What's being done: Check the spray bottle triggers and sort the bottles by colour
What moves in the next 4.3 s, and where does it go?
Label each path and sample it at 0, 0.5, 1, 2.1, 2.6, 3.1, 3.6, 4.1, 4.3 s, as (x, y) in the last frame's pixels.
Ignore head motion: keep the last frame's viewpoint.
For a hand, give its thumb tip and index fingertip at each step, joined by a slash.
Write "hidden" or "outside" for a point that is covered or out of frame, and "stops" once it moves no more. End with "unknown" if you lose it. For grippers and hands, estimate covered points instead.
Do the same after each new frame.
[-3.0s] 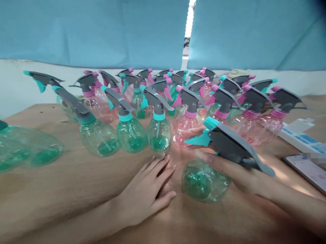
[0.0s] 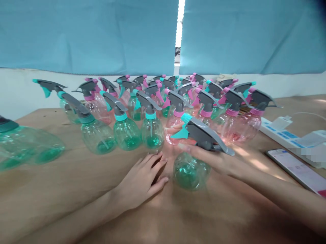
green spray bottle with grey and teal trigger: (195, 161) (195, 160) (180, 158) (60, 148) (65, 142) (64, 136) stops
green spray bottle with grey and teal trigger: (95, 129) (95, 129) (95, 129) (95, 129) (95, 129) (95, 129) (94, 136) (88, 156) (90, 173)
left hand: (166, 178)/(169, 161) (165, 178)/(166, 162) (144, 191)/(149, 173) (36, 209)/(53, 193) (54, 197)/(68, 185) (55, 197)/(68, 184) (60, 207)/(74, 194) (77, 186)/(70, 162) unknown
right hand: (179, 146)/(175, 147) (191, 173)/(188, 143) (177, 171)/(177, 152) (36, 155)/(54, 133) (45, 145)/(63, 123) (35, 153)/(44, 142) (70, 112)/(76, 97) (63, 127)/(66, 120) (59, 146)/(65, 135)

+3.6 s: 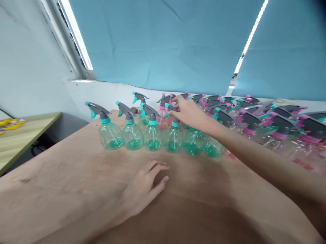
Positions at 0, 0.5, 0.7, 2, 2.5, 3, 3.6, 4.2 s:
green spray bottle with grey and teal trigger: (174, 132) (178, 146) (190, 157) (281, 177) (274, 174) (277, 174) (282, 172) (279, 174)
left hand: (166, 177)/(170, 171) (177, 165)/(168, 147) unknown
right hand: (171, 112)/(172, 102) (178, 121)/(175, 117) (191, 133)/(187, 127) (284, 153)/(270, 152) (275, 149)/(275, 157) (279, 149)/(278, 157) (281, 150)/(260, 142) (277, 153)/(260, 147)

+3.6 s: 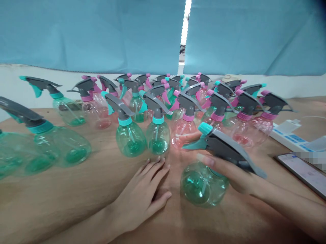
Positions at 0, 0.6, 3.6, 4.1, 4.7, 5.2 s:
right hand: (198, 159)/(180, 148) (200, 158)/(186, 150) unknown

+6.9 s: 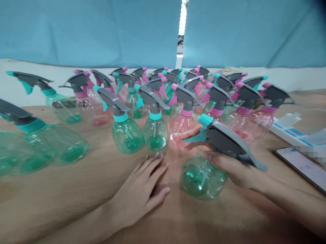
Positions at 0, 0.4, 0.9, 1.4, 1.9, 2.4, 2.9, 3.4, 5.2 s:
right hand: (199, 151)/(182, 148) (199, 151)/(183, 150) (200, 152)/(187, 155) unknown

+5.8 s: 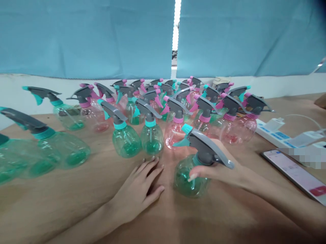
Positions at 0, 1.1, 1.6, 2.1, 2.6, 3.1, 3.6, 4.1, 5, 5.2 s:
green spray bottle with grey and teal trigger: (197, 168) (102, 177) (88, 155) (94, 147) (94, 140) stops
green spray bottle with grey and teal trigger: (124, 136) (124, 136) (124, 136) (124, 136) (124, 136) (125, 139) (126, 149) (160, 180) (194, 167) (196, 165)
left hand: (161, 186)/(164, 167) (95, 220)/(102, 192) (77, 221)/(87, 195) (85, 213)/(94, 189) (94, 207)/(102, 185) (105, 199)/(115, 183) (112, 183)/(106, 163) (163, 203)/(149, 164) (173, 192)/(171, 165) (171, 190)/(170, 166)
right hand: (183, 173)/(190, 156) (91, 183)/(104, 162) (77, 155)/(85, 142) (86, 143)/(90, 136) (105, 155)/(110, 150) (108, 143)/(124, 132) (112, 155)/(127, 134) (143, 196)/(160, 168) (182, 147)/(186, 151) (185, 147)/(187, 151)

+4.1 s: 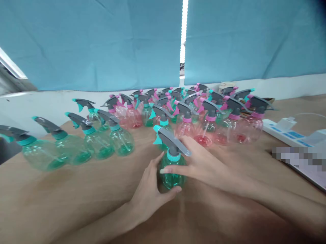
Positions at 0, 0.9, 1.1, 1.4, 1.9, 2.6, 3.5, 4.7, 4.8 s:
green spray bottle with grey and teal trigger: (173, 166) (202, 156) (204, 155) (206, 158) (206, 157) (206, 155) (205, 155) (207, 156) (208, 157)
left hand: (177, 185)/(164, 153) (184, 180)/(182, 158) (183, 179)/(181, 160) (182, 179)/(181, 161) (182, 178)/(182, 161) stops
right hand: (163, 169)/(173, 154) (190, 137)/(194, 141) (193, 138)/(195, 142) (197, 141)/(199, 145) unknown

